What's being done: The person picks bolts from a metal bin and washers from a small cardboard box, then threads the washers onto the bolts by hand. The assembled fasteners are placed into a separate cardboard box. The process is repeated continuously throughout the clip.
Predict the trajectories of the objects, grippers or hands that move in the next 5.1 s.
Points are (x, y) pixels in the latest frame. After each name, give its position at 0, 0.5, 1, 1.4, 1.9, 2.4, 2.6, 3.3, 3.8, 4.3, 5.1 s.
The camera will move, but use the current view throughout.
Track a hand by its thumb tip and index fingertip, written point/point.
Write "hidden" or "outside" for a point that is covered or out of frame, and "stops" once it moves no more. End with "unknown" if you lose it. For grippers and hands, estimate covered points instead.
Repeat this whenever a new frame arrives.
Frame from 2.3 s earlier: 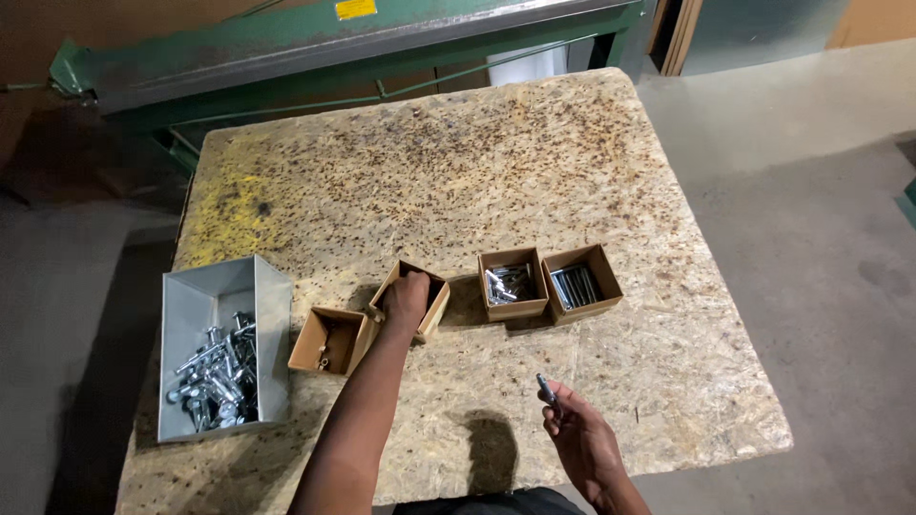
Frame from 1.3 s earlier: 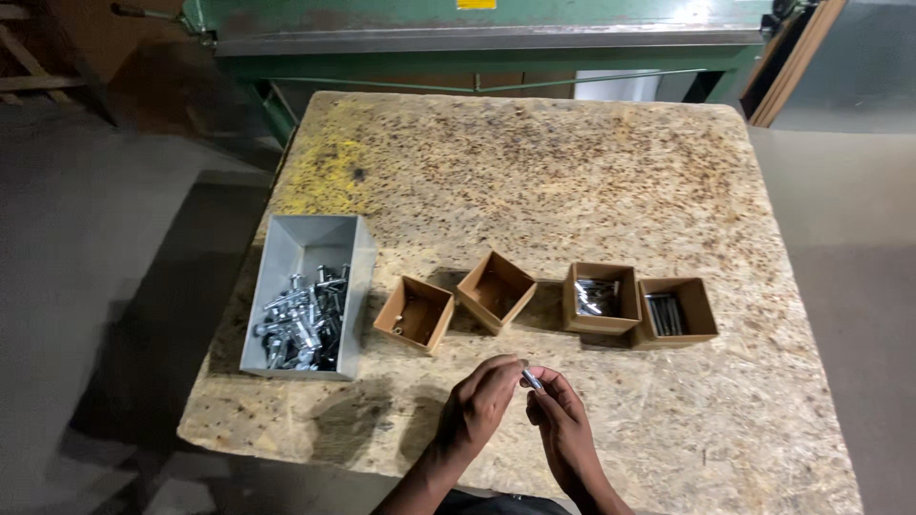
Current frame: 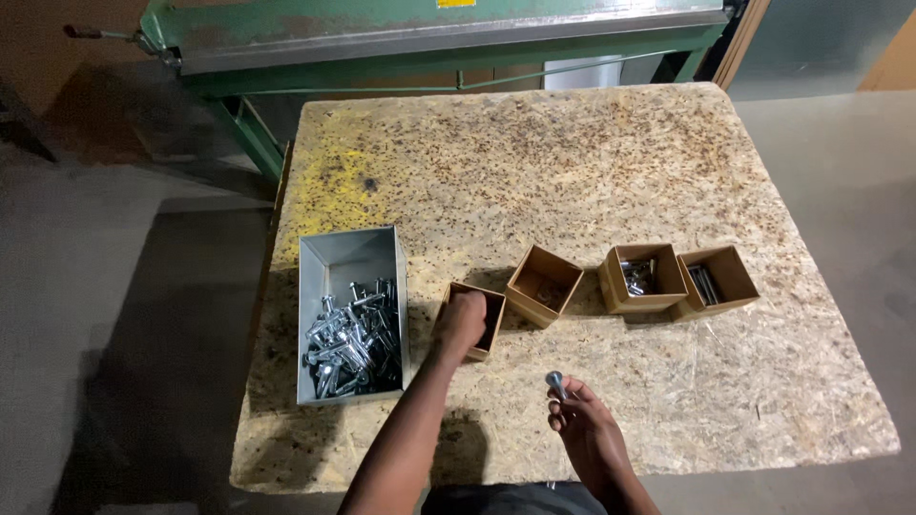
silver sleeve anchor bolt: (557, 386) (526, 369) (520, 379) (520, 384) (518, 379) (509, 375) (504, 374) (484, 373) (469, 378) (437, 392) hidden
left hand: (472, 318)/(482, 320) (511, 351)/(504, 344) (504, 356)/(509, 357) (513, 377)/(516, 364) (506, 368)/(504, 365) (494, 375)/(500, 364) (493, 371)/(494, 343) (429, 361)/(454, 347) (451, 385)/(453, 345) (428, 392)/(433, 380) (403, 322)/(404, 309)
right hand: (561, 403)/(562, 389) (534, 382)/(524, 368) (529, 386)/(519, 376) (528, 390)/(518, 377) (530, 391)/(521, 374) (522, 381)/(508, 367) (515, 381)/(501, 368) (495, 380)/(482, 370) (480, 384)/(467, 374) (462, 402)/(451, 379) (705, 285)/(704, 272)

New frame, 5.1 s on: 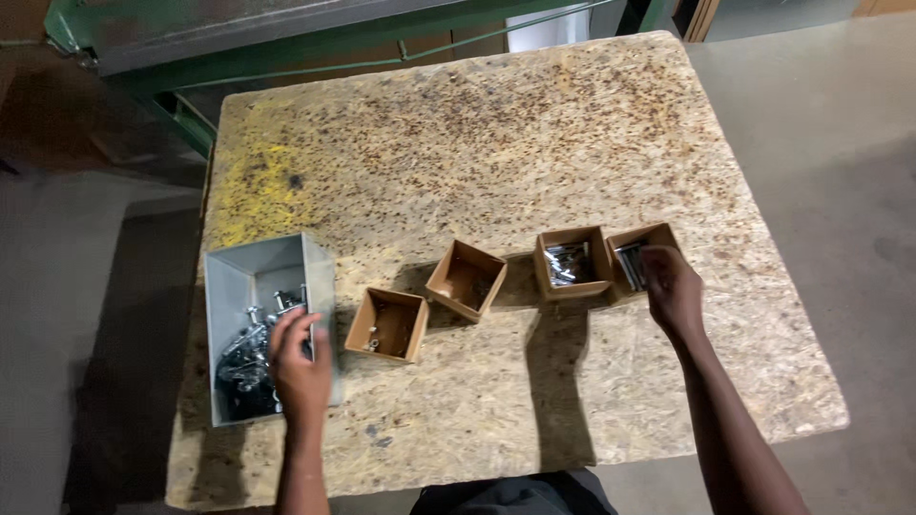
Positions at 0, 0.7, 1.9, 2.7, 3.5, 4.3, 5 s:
silver sleeve anchor bolt: hidden hidden (612, 306) (593, 371) (563, 362) (539, 363) (512, 386)
left hand: (320, 332)/(318, 320) (566, 273)/(570, 264) (580, 313)/(579, 296) (461, 287)/(465, 290) (507, 300)/(505, 295) (442, 338)/(447, 332) (423, 311)/(429, 323)
right hand: (642, 263)/(641, 250) (620, 268)/(627, 261) (655, 307)/(641, 290) (605, 372)/(589, 386) (576, 366)/(561, 372) (546, 366)/(537, 371) (516, 392)/(507, 391)

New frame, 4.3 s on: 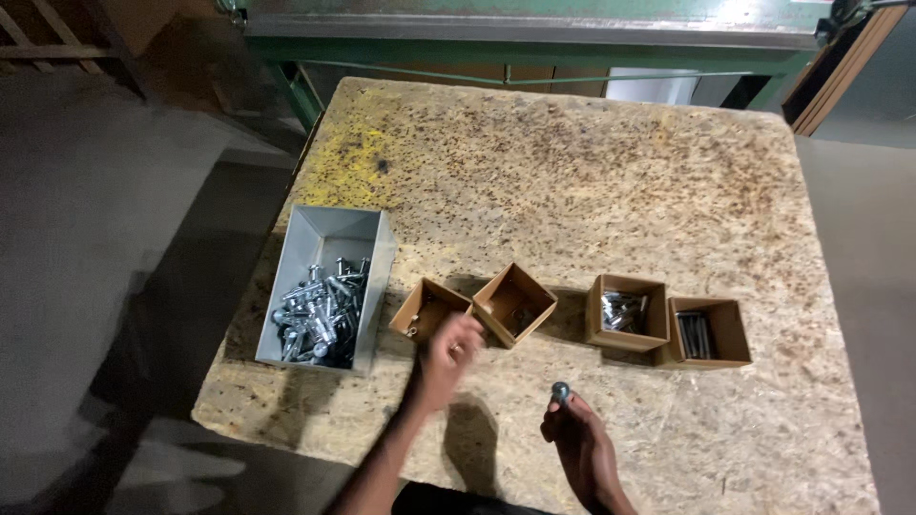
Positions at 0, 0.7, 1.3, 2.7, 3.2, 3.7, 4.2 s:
silver sleeve anchor bolt: (561, 395) (528, 408) (502, 390) (523, 397) (544, 403) (566, 395) (559, 403)
left hand: (477, 339)/(482, 336) (459, 315)/(461, 328) (433, 318)/(440, 322) (508, 395)/(506, 384) (534, 395)/(534, 391) (550, 394)/(562, 388) (557, 414)/(571, 401)
right hand: (567, 400)/(557, 403) (531, 416)/(522, 411) (507, 397)/(496, 404) (535, 403)/(520, 411) (554, 406)/(538, 412) (576, 404)/(557, 401) (570, 408)/(549, 405)

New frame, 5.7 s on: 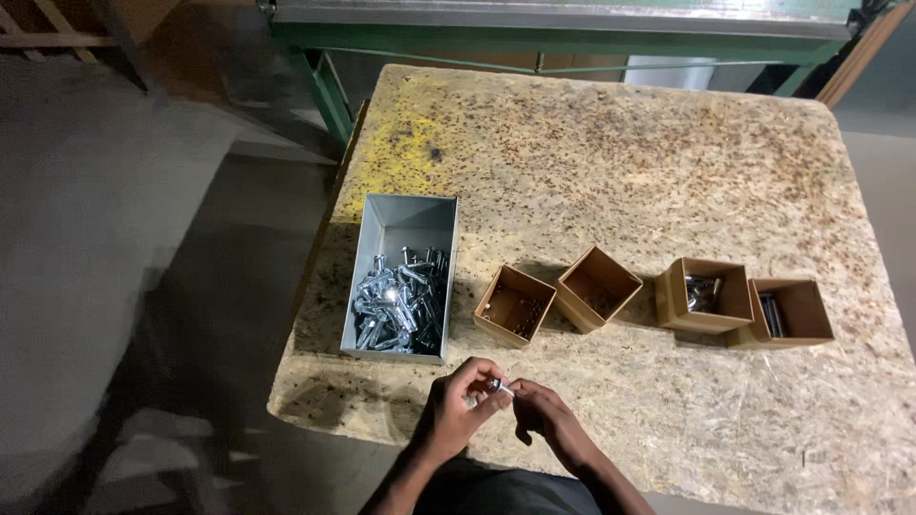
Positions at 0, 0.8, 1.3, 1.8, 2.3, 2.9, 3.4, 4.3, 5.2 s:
silver sleeve anchor bolt: hidden hidden hidden hidden hidden (773, 339) (761, 366) (660, 392) (643, 403)
left hand: (511, 396)/(503, 384) (448, 301)/(448, 284) (602, 341)/(617, 334) (668, 299)/(669, 309) (674, 298)/(675, 290) (718, 336)/(728, 327) (699, 355)/(705, 345) (615, 373)/(606, 345) (635, 335)/(632, 325)
right hand: (516, 390)/(506, 404) (618, 391)/(608, 375) (742, 314)/(741, 321) (722, 315)/(725, 308) (729, 313)/(732, 309) (772, 351)/(764, 334) (749, 375)/(742, 361) (665, 404)/(647, 384) (652, 423)/(643, 403)

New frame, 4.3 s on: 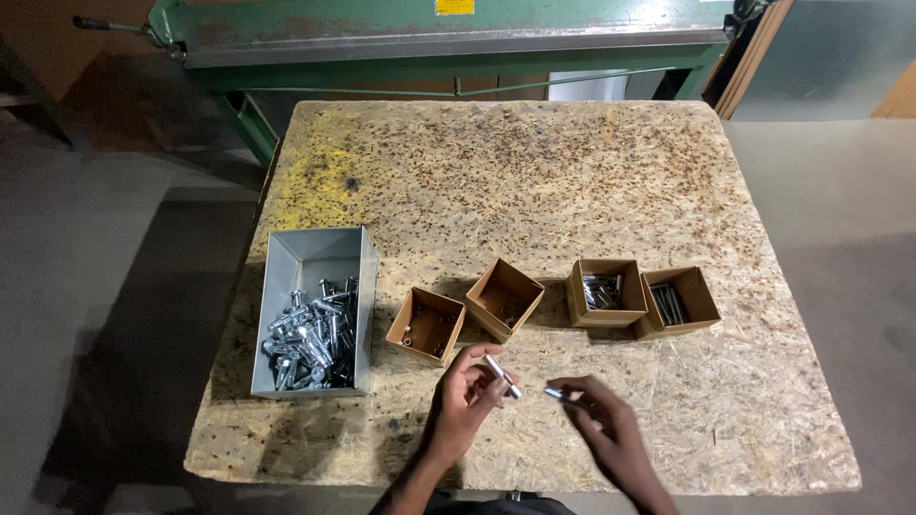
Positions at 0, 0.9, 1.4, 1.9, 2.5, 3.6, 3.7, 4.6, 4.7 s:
silver sleeve anchor bolt: (560, 393) (554, 406) (591, 401) (591, 404) (590, 412) (542, 400) (538, 397) (518, 398) (517, 398)
left hand: (509, 382)/(503, 355) (539, 341)/(538, 331) (497, 299)/(496, 308) (494, 305)/(497, 311) (494, 296)/(498, 298) (535, 386)/(536, 382) (529, 382)/(525, 375) (436, 310)/(441, 325) (439, 309)/(438, 321)
right hand: (565, 404)/(548, 388) (564, 425)/(555, 406) (596, 425)/(591, 401) (596, 425)/(589, 403) (593, 431)/(588, 411) (545, 412)/(541, 400) (541, 409)/(538, 399) (522, 412)/(521, 401) (522, 413)/(521, 402)

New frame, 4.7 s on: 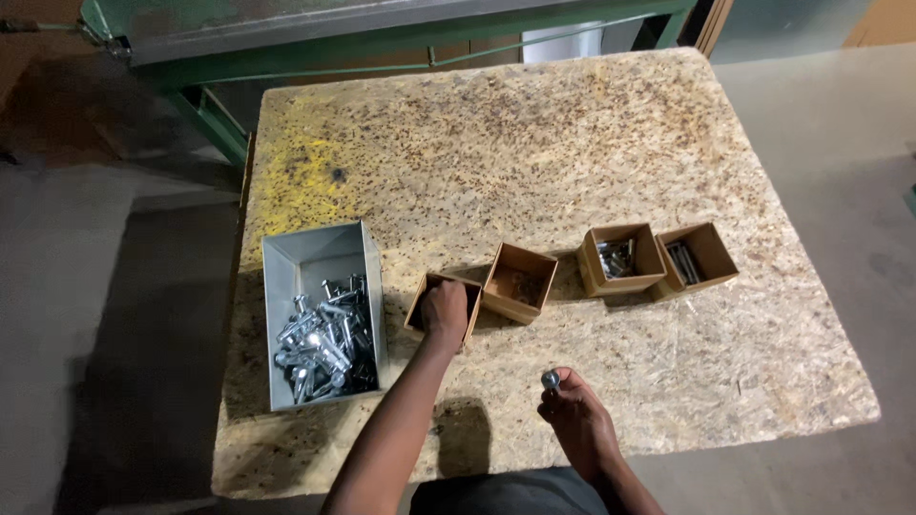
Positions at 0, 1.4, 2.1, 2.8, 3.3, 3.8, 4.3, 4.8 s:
silver sleeve anchor bolt: (551, 382) (518, 401) (508, 409) (516, 408) (528, 397) (538, 399) (523, 399) (483, 424)
left hand: (451, 298)/(452, 310) (511, 403)/(504, 393) (501, 415)/(488, 405) (505, 416)/(494, 405) (512, 396)/(498, 383) (528, 394)/(513, 395) (511, 400)/(492, 395) (474, 429)/(471, 424)
right hand: (559, 397)/(555, 386) (525, 404)/(521, 399) (516, 412)/(509, 407) (523, 410)/(513, 406) (533, 402)/(526, 397) (542, 398)/(533, 393) (529, 400)/(521, 392) (498, 427)/(480, 404)

